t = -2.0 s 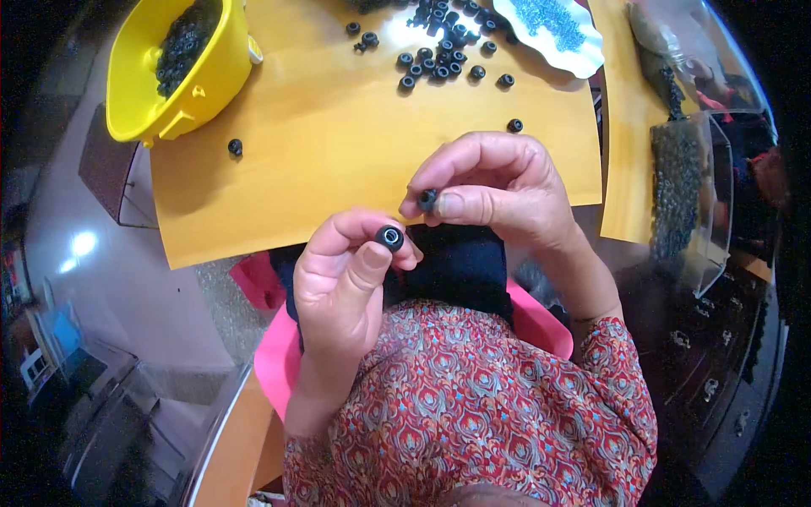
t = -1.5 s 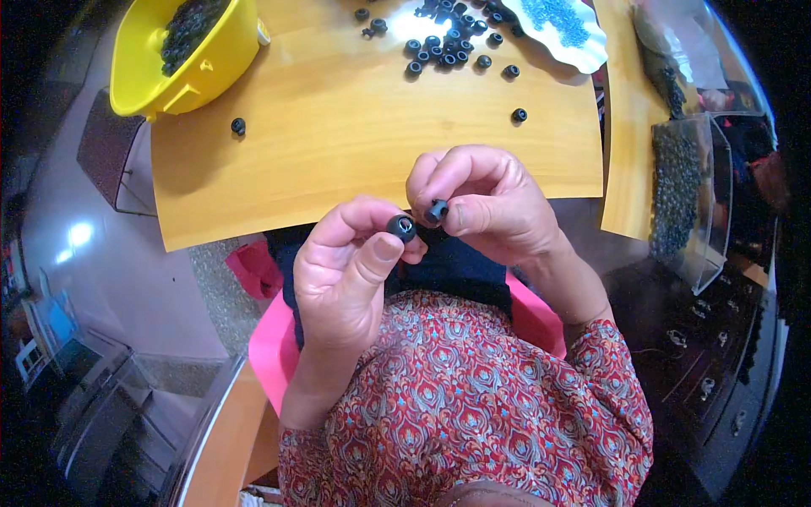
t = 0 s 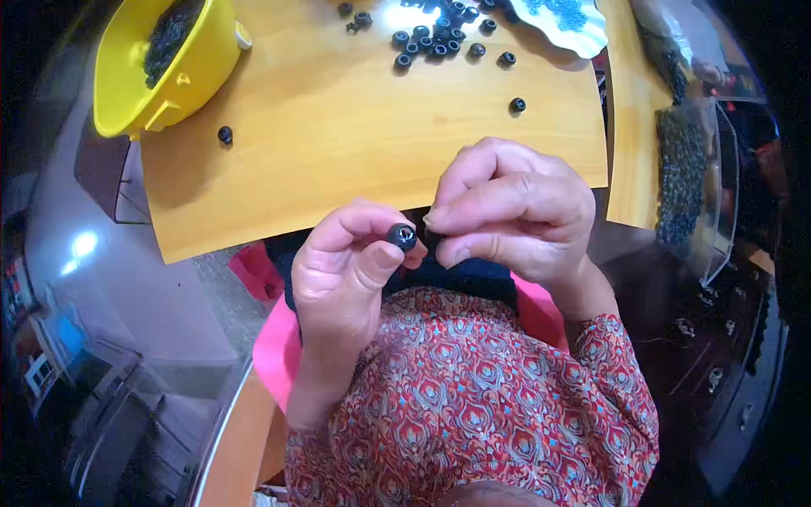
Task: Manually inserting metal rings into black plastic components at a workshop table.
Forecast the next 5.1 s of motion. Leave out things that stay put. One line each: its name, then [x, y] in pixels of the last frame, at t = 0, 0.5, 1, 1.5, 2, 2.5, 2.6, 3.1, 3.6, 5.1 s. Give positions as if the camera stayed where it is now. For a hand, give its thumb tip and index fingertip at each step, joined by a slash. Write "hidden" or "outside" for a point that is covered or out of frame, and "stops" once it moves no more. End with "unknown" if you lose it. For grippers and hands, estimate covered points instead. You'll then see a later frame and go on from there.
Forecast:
black plastic cap: [402, 237] [389, 244] [415, 242] [417, 252] [407, 263] [434, 307] [433, 299] [427, 260] [413, 255] hidden
small black plastic plug: [431, 237] [405, 244] [427, 245] [434, 256] [419, 268] [443, 307] [444, 299] [445, 262] hidden hidden
left hand: [392, 247]/[394, 220] [389, 257]/[388, 229] [412, 255]/[408, 229] [419, 266]/[415, 236] [393, 265]/[404, 230] [428, 316]/[423, 280] [436, 319]/[431, 283] [417, 267]/[418, 234] [406, 271]/[398, 237] [385, 223]/[381, 199]
right hand: [440, 263]/[439, 222] [414, 273]/[414, 235] [429, 274]/[426, 245] [447, 286]/[429, 239] [434, 307]/[384, 243] [448, 347]/[416, 297] [448, 343]/[423, 297] [468, 302]/[415, 237] [434, 275]/[434, 243] outside

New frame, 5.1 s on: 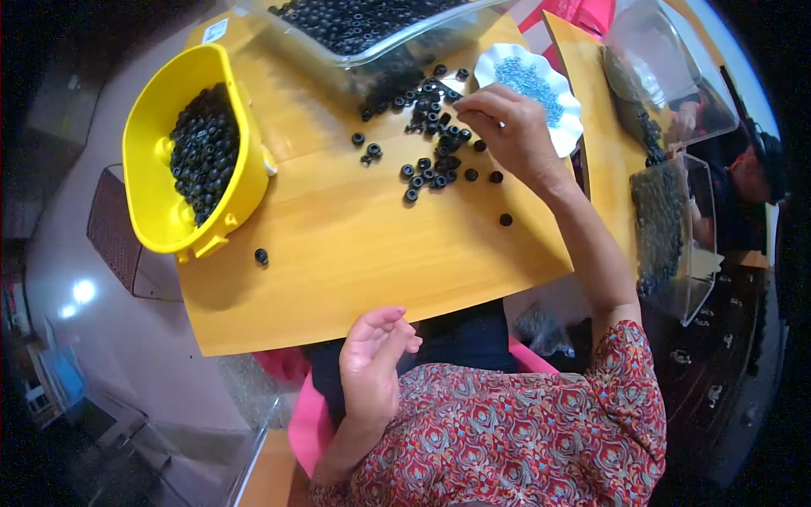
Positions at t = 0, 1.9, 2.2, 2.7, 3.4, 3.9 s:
black plastic cap: hidden [473, 373] [461, 394] [455, 405] [445, 383] [437, 371]
left hand: [404, 331]/[399, 310] [462, 379]/[453, 358] [463, 398]/[455, 385] [444, 413]/[461, 392] [425, 387]/[444, 371] [420, 382]/[432, 356]
right hand: [462, 114]/[465, 109] [487, 384]/[464, 341] [476, 395]/[455, 371] [465, 405]/[452, 396] [458, 385]/[445, 375] [450, 376]/[434, 362]

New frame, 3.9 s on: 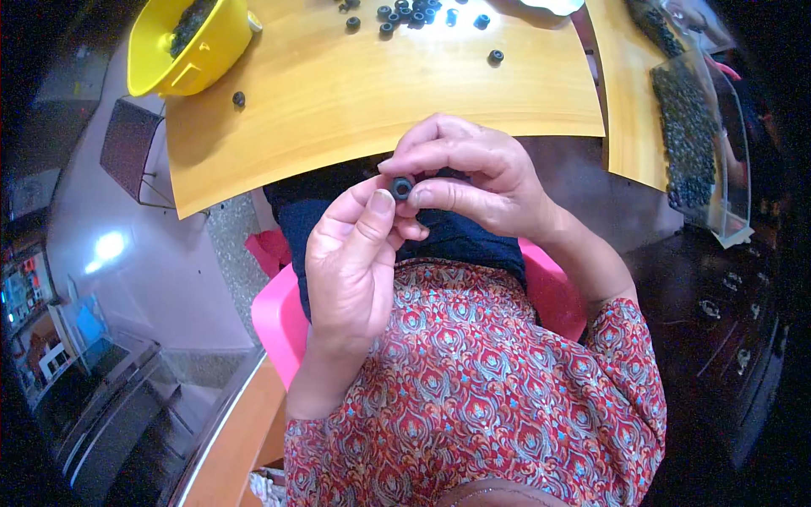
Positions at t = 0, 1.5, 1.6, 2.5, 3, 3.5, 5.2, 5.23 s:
black plastic cap: [400, 188] [398, 187] [394, 185] [384, 131] [401, 126] [410, 131] [412, 119] [413, 116]
left hand: [375, 197]/[396, 173] [380, 197]/[396, 173] [376, 197]/[393, 172] [374, 136]/[386, 124] [391, 125]/[405, 123] [403, 134]/[409, 125] [406, 124]/[409, 112] [407, 122]/[410, 110]
right hand: [419, 199]/[394, 171] [417, 195]/[391, 173] [417, 192]/[391, 168] outside outside outside outside outside

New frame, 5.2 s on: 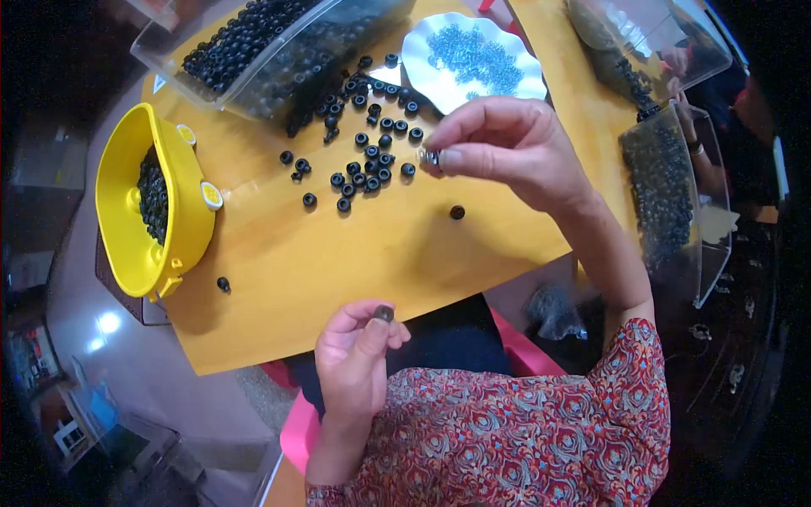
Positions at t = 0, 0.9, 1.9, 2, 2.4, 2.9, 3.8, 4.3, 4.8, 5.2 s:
black plastic cap: [384, 313] [335, 326] hidden hidden hidden hidden [374, 393] hidden hidden hidden
small metal spring: [427, 157] [381, 299] [386, 364] [391, 362] [403, 365] [417, 367] [411, 375] [402, 363] [393, 360] [390, 356]
small metal spring: [435, 158] [388, 301] hidden hidden hidden hidden hidden [406, 366] [399, 360] [393, 357]
left hand: [379, 323]/[380, 305] [357, 311]/[354, 274] [381, 361]/[377, 356] [386, 361]/[379, 358] [393, 363]/[387, 367] [409, 365]/[405, 371] [402, 377]/[400, 373] [392, 362]/[391, 355] [384, 358]/[377, 349] [382, 358]/[373, 349]
right hand: [449, 159]/[432, 145] [407, 300]/[392, 292] [411, 364]/[397, 356] [416, 366]/[401, 356] [434, 369]/[419, 351] [436, 392]/[429, 353] [433, 382]/[419, 362] [442, 367]/[418, 354] [412, 375]/[401, 351] [403, 364]/[406, 351]

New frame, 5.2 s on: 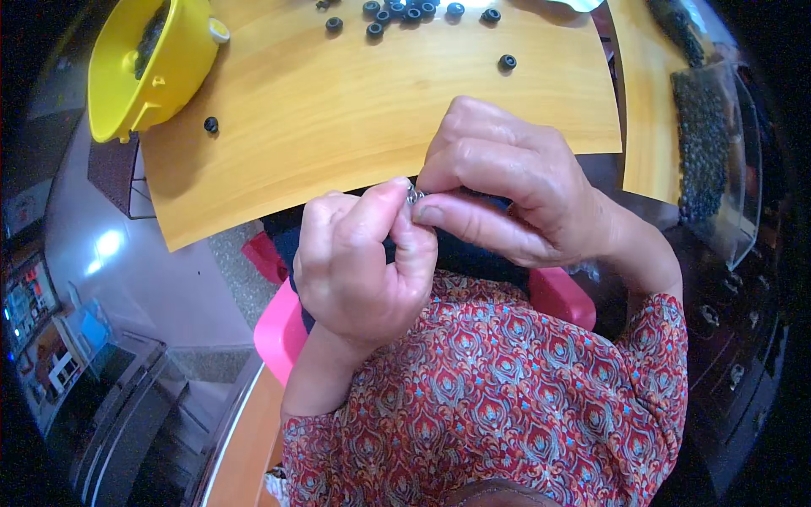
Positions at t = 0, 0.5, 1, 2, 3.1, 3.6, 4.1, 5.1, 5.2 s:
black plastic cap: hidden hidden hidden [367, 208] [380, 271] [396, 268] [410, 265] [379, 257] [378, 253]
small metal spring: [413, 196] [421, 227] [393, 189] hidden [433, 253] [430, 257] [427, 259] [419, 245] [418, 244]
small metal spring: [418, 198] [430, 222] [467, 108] hidden hidden hidden hidden hidden hidden
left hand: [400, 206]/[392, 177] [396, 227]/[409, 201] [378, 189]/[378, 181] [412, 185]/[416, 169] [369, 291]/[381, 236] [391, 301]/[383, 247] [395, 282]/[392, 240] [376, 273]/[382, 230] [355, 267]/[384, 229]
right hand: [431, 210]/[439, 190] [443, 243]/[448, 229] [469, 116]/[492, 96] [447, 195]/[422, 167] [442, 265]/[427, 246] [429, 291]/[393, 279] [431, 276]/[412, 252] [432, 261]/[422, 241] [432, 257]/[420, 236]

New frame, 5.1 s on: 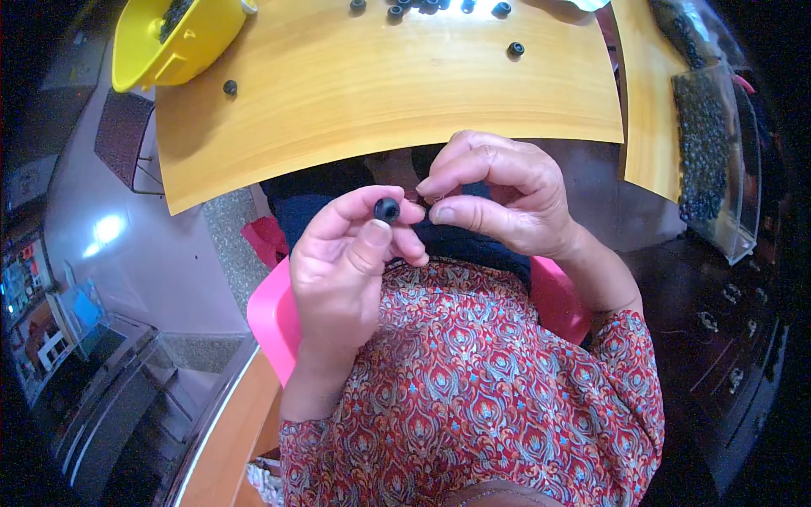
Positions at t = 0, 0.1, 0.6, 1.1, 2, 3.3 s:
black plastic cap: [387, 210] [385, 207] [411, 224] [421, 210] [404, 203] [410, 215]
small metal spring: [427, 202] [426, 201] [429, 218] [436, 200] [439, 198] hidden
left hand: [383, 225]/[391, 186] [362, 217]/[393, 186] [380, 214]/[414, 218] [379, 217]/[378, 195] [379, 210]/[405, 183] [398, 218]/[411, 190]
right hand: [439, 219]/[430, 197] [439, 217]/[428, 192] [432, 229]/[411, 204] [440, 216]/[405, 201] [442, 216]/[425, 188] [432, 226]/[416, 193]

